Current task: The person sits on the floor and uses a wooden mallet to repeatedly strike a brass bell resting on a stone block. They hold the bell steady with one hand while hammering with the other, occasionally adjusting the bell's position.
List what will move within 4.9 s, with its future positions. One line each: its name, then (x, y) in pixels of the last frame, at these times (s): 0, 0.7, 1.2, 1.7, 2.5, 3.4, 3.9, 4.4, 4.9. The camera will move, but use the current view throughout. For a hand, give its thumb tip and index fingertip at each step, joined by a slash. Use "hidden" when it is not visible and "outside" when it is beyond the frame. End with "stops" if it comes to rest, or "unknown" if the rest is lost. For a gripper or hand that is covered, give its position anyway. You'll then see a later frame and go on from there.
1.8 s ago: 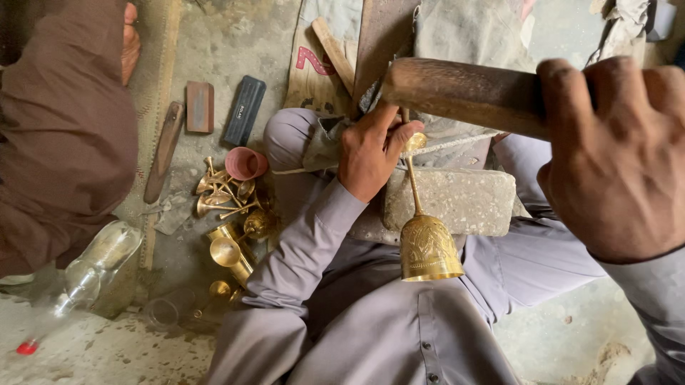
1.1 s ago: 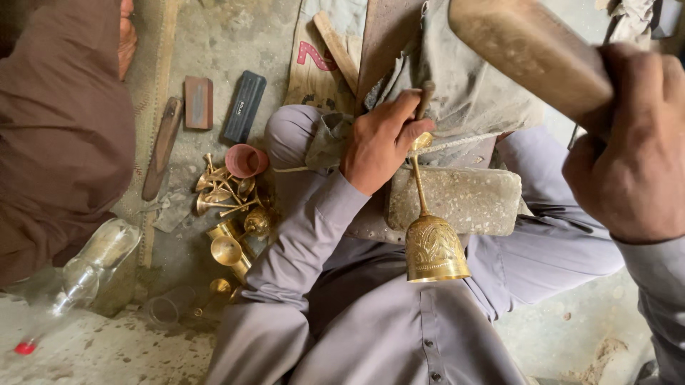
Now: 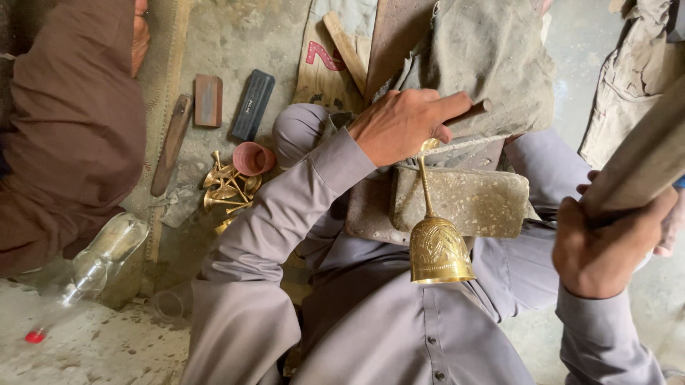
wooden mallet: (637, 166) (630, 161) (514, 81) (466, 103) (524, 280) (501, 281) (488, 282) (488, 282) (514, 250)
small metal chisel: (463, 115) (453, 117) (411, 112) (399, 122) (361, 196) (404, 264) (367, 217) (367, 199) (445, 111)
left hand: (450, 131)/(465, 103) (437, 128)/(454, 108) (422, 126)/(411, 112) (415, 130)/(400, 129) (378, 209)/(368, 202) (422, 281)/(413, 259) (391, 231)/(379, 219) (391, 210)/(377, 192) (452, 131)/(448, 86)
right hand: (590, 213)/(639, 173) (594, 201)/(636, 162) (575, 130)/(571, 90) (531, 108)/(549, 74) (508, 274)/(540, 269) (444, 271)/(452, 244) (490, 262)/(502, 250) (503, 251)/(514, 241) (506, 249)/(515, 235)

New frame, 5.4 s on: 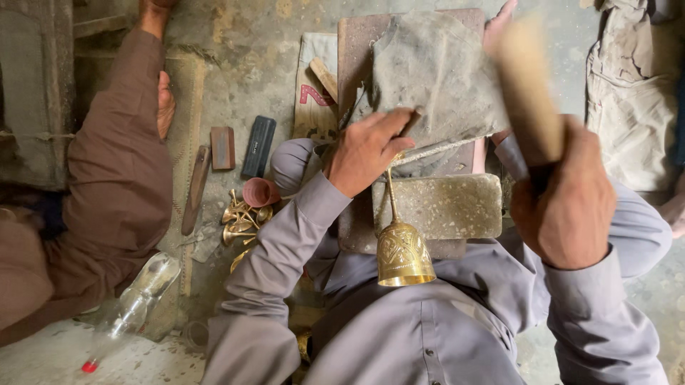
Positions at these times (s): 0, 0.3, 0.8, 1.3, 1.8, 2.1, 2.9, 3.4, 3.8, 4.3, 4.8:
wooden mallet: (535, 123) (515, 173) (520, 206) (522, 204) (591, 173) (536, 141) (441, 107) (449, 116) (510, 133) (544, 186) (575, 133)
small metal chisel: (408, 124) (432, 130) (443, 149) (427, 132) (435, 135) (425, 131) (378, 129) (379, 138) (413, 132) (411, 133) (420, 136)
left hand: (417, 142)/(414, 111) (425, 147)/(431, 122) (428, 142)/(446, 141) (429, 149)/(437, 126) (422, 143)/(438, 125) (419, 150)/(422, 128) (393, 141)/(378, 130) (393, 142)/(376, 133) (418, 143)/(413, 129) (420, 146)/(421, 128) (418, 149)/(425, 128)
right hand: (535, 175)/(561, 125) (518, 211)/(533, 164) (504, 247)/(535, 205) (521, 244)/(541, 200) (536, 223)/(577, 191) (544, 185)/(559, 139) (500, 131)/(490, 83) (508, 136)/(506, 93) (559, 153)/(548, 119) (561, 207)/(560, 170) (553, 185)/(576, 151)

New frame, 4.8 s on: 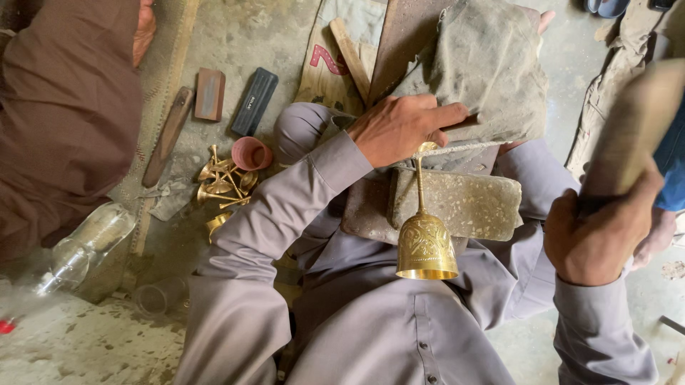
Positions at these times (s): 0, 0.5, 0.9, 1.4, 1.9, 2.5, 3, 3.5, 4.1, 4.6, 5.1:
wooden mallet: (623, 150) (594, 146) (576, 102) (452, 71) (553, 154) (481, 254) (481, 254) (481, 254) hidden hidden (579, 253)
small metal chisel: (455, 124) (442, 117) (432, 117) (394, 111) (362, 130) (429, 136) (473, 114) (472, 110) (322, 144) (320, 161) (360, 129)
engraved bell-shaped brass goblet: (425, 234) (425, 233) (429, 232) (424, 231) (425, 236) (419, 230) (431, 216) (424, 217) (416, 231) stops
left hand: (448, 137)/(463, 116) (440, 137)/(442, 107) (436, 129)/(443, 112) (412, 123)/(396, 120) (386, 137)/(375, 142) (442, 118)/(436, 114) (493, 107)/(476, 97) (487, 102)/(471, 96) (350, 136)/(332, 125) (336, 162)/(324, 155) (386, 139)/(365, 117)
right hand: (580, 196)/(611, 167) (608, 210)/(620, 159) (605, 164)/(602, 113) (535, 79)/(527, 52) (572, 204)/(590, 150) (401, 354)/(444, 277) (402, 262)/(409, 247) (385, 242)/(397, 245) (512, 245)/(524, 234) (452, 206)/(442, 202) (544, 286)/(590, 269)

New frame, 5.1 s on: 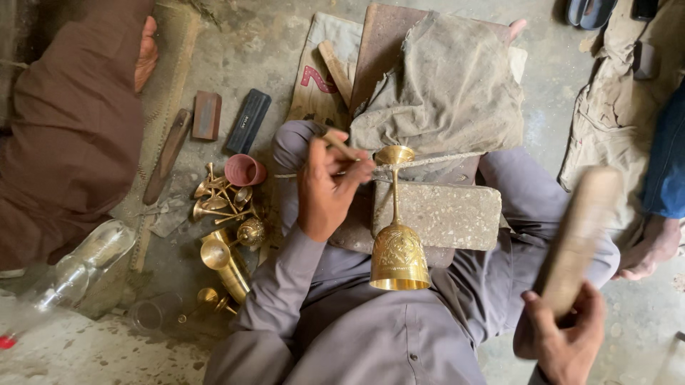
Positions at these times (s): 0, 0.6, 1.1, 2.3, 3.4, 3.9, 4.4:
wooden mallet: (565, 262) (582, 155) (549, 170) (607, 183) (502, 124) (459, 107) (545, 115)
small metal chisel: (345, 149) (425, 120) (453, 131) (446, 132) (393, 126) (393, 135) (427, 123)
engraved bell-shaped brass goblet: (398, 244) (404, 242) (407, 243) (418, 244) (414, 243) (418, 243) (423, 241)
left hand: (368, 157)/(349, 138) (438, 133)/(432, 95) (444, 147)/(452, 126) (437, 143)/(450, 119) (408, 130)/(396, 122) (408, 137)/(396, 138) (429, 137)/(432, 121)
right hand: (532, 296)/(576, 278) (572, 202)/(608, 171) (567, 196)/(575, 161) (577, 226)/(590, 190) (567, 141)/(541, 101) (526, 105)/(501, 80) (575, 155)/(560, 113)

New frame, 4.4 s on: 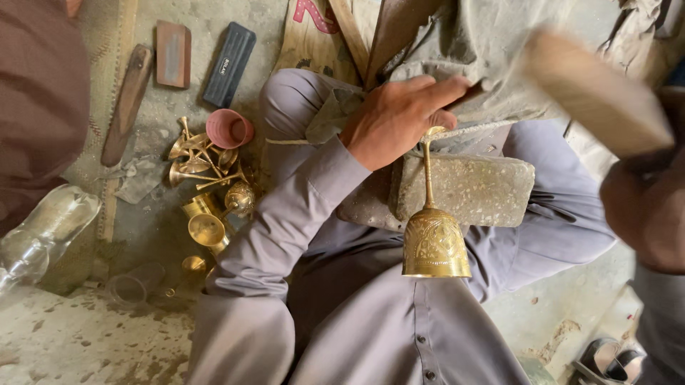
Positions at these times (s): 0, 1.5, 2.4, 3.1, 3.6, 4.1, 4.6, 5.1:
wooden mallet: (610, 107) (566, 125) (481, 92) (498, 286) outside outside (601, 343) hidden
small metal chisel: (458, 97) (454, 111) (408, 106) (382, 266) (490, 286) (408, 234) (478, 99) (491, 101)
engraved bell-shaped brass goblet: (435, 230) (439, 229) (443, 230) (428, 232) (471, 244) (477, 261) (435, 243) (424, 236)
left hand: (458, 114)/(464, 94) (437, 115)/(461, 104) (427, 110)/(410, 113) (394, 286)/(387, 268) (475, 280)/(478, 264) (427, 251)/(418, 221) (485, 130)/(477, 87) (483, 125)/(488, 93)
right hand: (631, 157)/(633, 108) (628, 164)/(621, 122) (584, 84)/(578, 85) (475, 269)/(499, 266) (474, 270)/(474, 263) (478, 259)/(478, 251) (462, 250)/(475, 245) (609, 225)/(655, 202)

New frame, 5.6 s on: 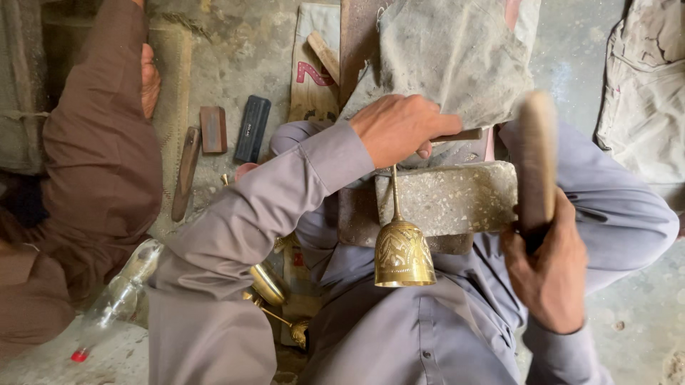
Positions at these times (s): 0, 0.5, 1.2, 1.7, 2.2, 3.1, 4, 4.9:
wooden mallet: hidden (492, 203) (458, 208) (467, 154) (410, 119) (443, 124) (468, 190) (435, 153)
small metal chisel: (455, 136) (455, 149) (447, 125) (445, 127) (397, 123) (410, 117) (432, 127) (431, 135)
engraved bell-shaped brass goblet: (402, 241) (408, 242) (413, 243) (414, 243) (410, 245) (416, 248) (414, 249) (419, 247)
left hand: (435, 136)/(447, 129) (436, 141)/(443, 141) (439, 146)/(458, 109) (427, 134)/(445, 117) (410, 135)/(395, 115) (421, 138)/(406, 114) (427, 148)/(435, 113) (420, 137)/(438, 126)
right hand: (510, 232)/(544, 189) (510, 248)/(552, 223) (534, 249)/(582, 202) (563, 205)/(580, 139) (541, 144)/(538, 94) (570, 138)/(555, 95) (578, 233)/(601, 188) (575, 177)/(569, 126)

